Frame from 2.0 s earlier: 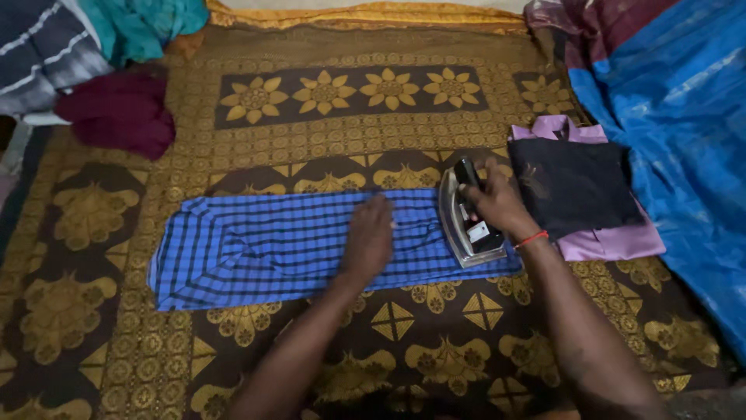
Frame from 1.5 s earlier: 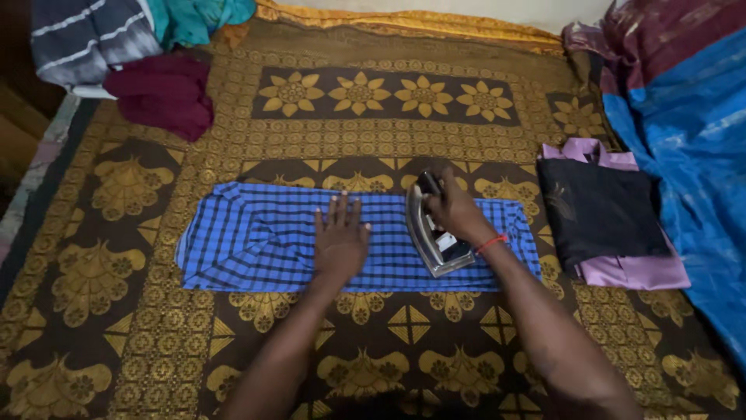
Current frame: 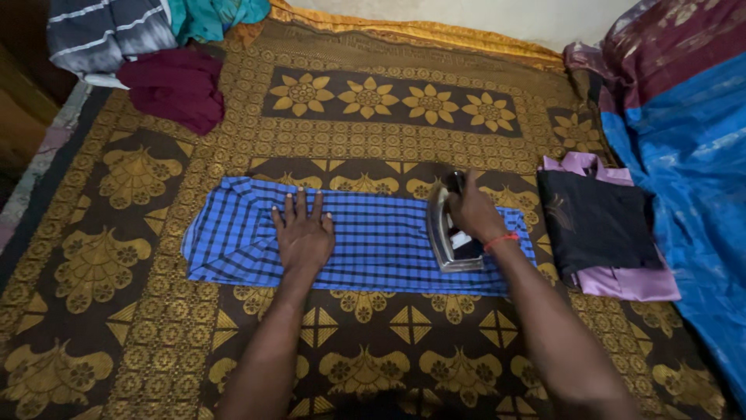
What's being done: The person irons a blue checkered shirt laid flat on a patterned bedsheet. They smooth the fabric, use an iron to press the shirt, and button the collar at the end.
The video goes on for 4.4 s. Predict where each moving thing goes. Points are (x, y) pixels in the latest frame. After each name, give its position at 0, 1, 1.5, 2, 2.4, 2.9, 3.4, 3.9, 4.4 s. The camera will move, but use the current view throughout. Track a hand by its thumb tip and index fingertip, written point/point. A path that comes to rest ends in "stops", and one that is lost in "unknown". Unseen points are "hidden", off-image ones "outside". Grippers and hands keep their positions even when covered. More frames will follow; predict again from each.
metal clothes iron with black handle: (453, 228) (451, 224) (391, 234) (383, 226) (382, 227) (362, 220) (367, 224) stops
left hand: (327, 216)/(317, 191) (252, 188)/(237, 173) (261, 180)/(217, 176) (242, 189)/(225, 168) (245, 174)/(236, 165) (239, 172)/(244, 177) (260, 168)/(255, 177) (248, 169)/(240, 171) (331, 232)/(312, 201)
right hand: (453, 195)/(473, 167) (447, 197)/(458, 180) (374, 210)/(377, 186) (365, 201)/(374, 182) (365, 208)/(368, 183) (344, 196)/(348, 175) (346, 202)/(355, 181) (345, 201)/(349, 183) (347, 204)/(349, 182)

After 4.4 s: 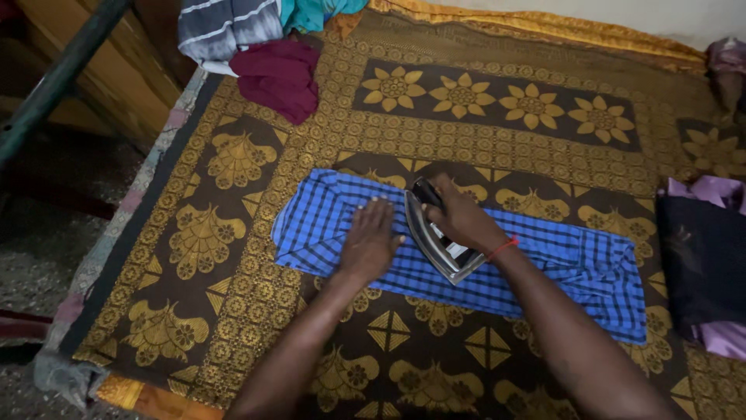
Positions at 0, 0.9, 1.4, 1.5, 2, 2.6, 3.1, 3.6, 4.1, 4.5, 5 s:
metal clothes iron with black handle: (442, 232) (455, 242) (457, 232) (457, 233) (478, 240) (508, 257) (537, 249) (545, 252) (555, 246) stops
left hand: (404, 232)/(390, 199) (403, 251)/(366, 189) (402, 248)/(370, 187) (409, 216)/(387, 177) (436, 226)/(429, 200) (442, 222)/(433, 191) (484, 232)/(480, 200) (494, 235)/(490, 202) stops
right hand: (426, 208)/(431, 185) (438, 218)/(446, 182) (450, 202)/(463, 175) (450, 203)/(467, 170) (469, 210)/(486, 184) (503, 221)/(524, 191) (535, 221)/(555, 198) (544, 221)/(560, 199) (563, 211)/(583, 190) (570, 210)/(590, 188) (567, 210)/(594, 187)

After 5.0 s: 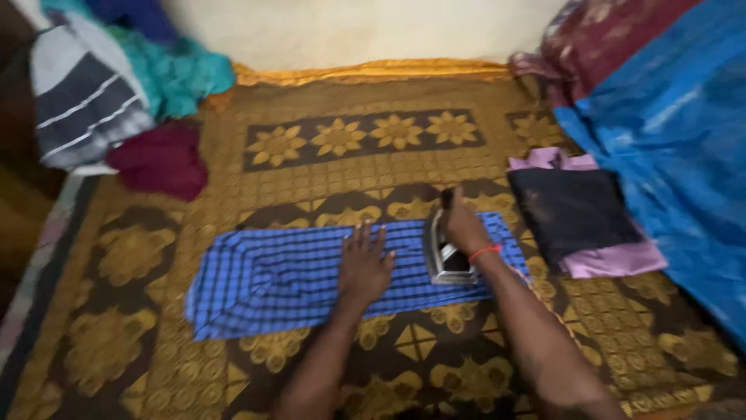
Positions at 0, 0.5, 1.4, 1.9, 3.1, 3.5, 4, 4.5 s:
metal clothes iron with black handle: (449, 243) (446, 252) (461, 268) (515, 243) (503, 254) (501, 244) (512, 254) (514, 255)
left hand: (393, 254)/(381, 227) (387, 257)/(376, 231) (407, 256)/(398, 227) (428, 258)/(417, 231) (444, 260)/(433, 234) stops
right hand: (444, 212)/(457, 188) (441, 223)/(455, 200) (450, 247)/(456, 215) (511, 217)/(521, 188) (495, 226)/(505, 201) (498, 214)/(509, 191) (510, 225)/(520, 202) (512, 226)/(523, 203)

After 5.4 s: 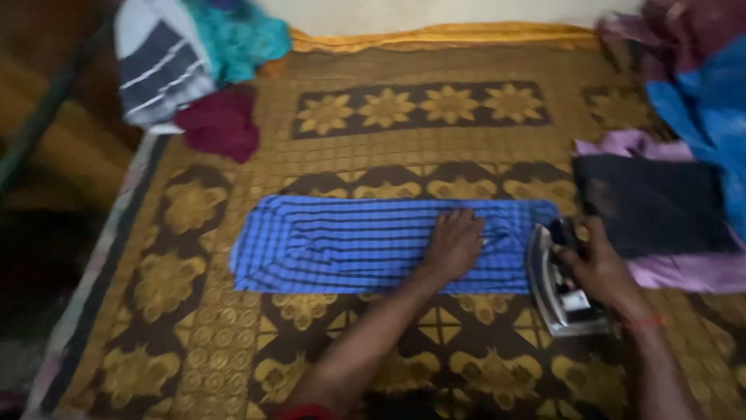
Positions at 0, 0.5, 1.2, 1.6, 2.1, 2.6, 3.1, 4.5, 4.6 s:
metal clothes iron with black handle: (565, 281) (421, 241) (329, 232) (331, 234) (322, 225) (320, 220) (329, 226) (353, 221) (352, 220)
left hand: (478, 243)/(475, 228) (268, 198)/(256, 189) (273, 196)/(266, 181) (274, 193)/(274, 184) (271, 194)/(274, 188) (258, 197)/(259, 187) (273, 203)/(262, 187) (315, 230)/(306, 205) (314, 229)/(306, 205)
right hand: (558, 250)/(569, 227) (403, 218)/(408, 194) (305, 210)/(310, 192) (313, 218)/(312, 192) (306, 208)/(303, 184) (299, 196)/(302, 173) (308, 205)/(312, 186) (337, 198)/(342, 164) (333, 197)/(338, 160)

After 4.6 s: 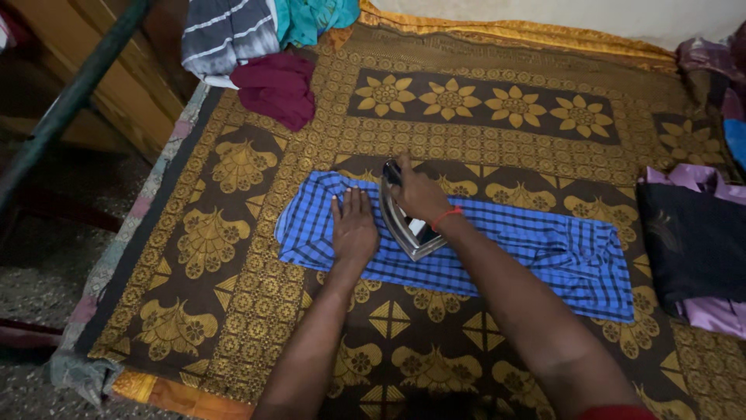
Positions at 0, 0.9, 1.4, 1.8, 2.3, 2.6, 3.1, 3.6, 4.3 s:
metal clothes iron with black handle: (409, 213) (430, 219) (449, 231) (463, 232) (466, 231) (481, 231) (502, 245) (517, 241) (530, 245)
left hand: (367, 217)/(361, 191) (364, 217)/(360, 193) (393, 222)/(398, 187) (411, 217)/(398, 195) (404, 210)/(390, 187) (416, 215)/(399, 191) stops
right hand: (394, 187)/(403, 151) (414, 190)/(425, 162) (438, 202)/(443, 180) (451, 203)/(464, 177) (455, 199)/(461, 174) (465, 204)/(475, 176) (496, 215)/(508, 195) (512, 211)/(532, 188) (530, 213)/(550, 193)

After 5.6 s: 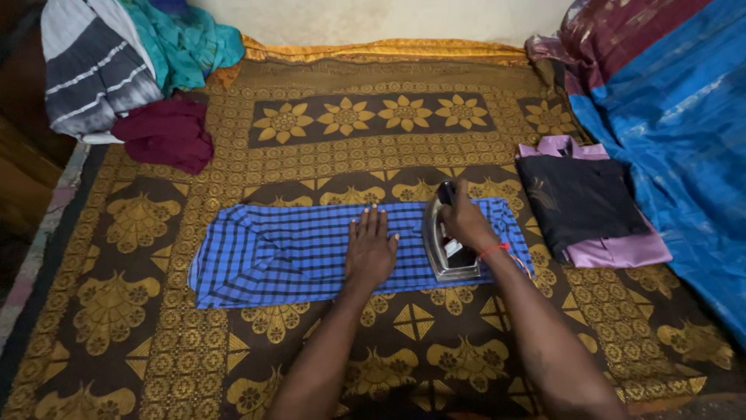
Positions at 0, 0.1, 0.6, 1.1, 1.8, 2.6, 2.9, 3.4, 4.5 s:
metal clothes iron with black handle: (450, 237) (452, 239) (457, 231) (462, 237) (469, 248) (482, 262) (495, 276) (510, 294) (544, 324)
right hand: (445, 208)/(454, 187) (447, 209)/(457, 191) (453, 203)/(462, 183) (455, 208)/(464, 189) (461, 217)/(471, 195) (472, 235)/(479, 212) (486, 252)/(488, 229) (502, 274)/(501, 257) (540, 321)/(525, 297)

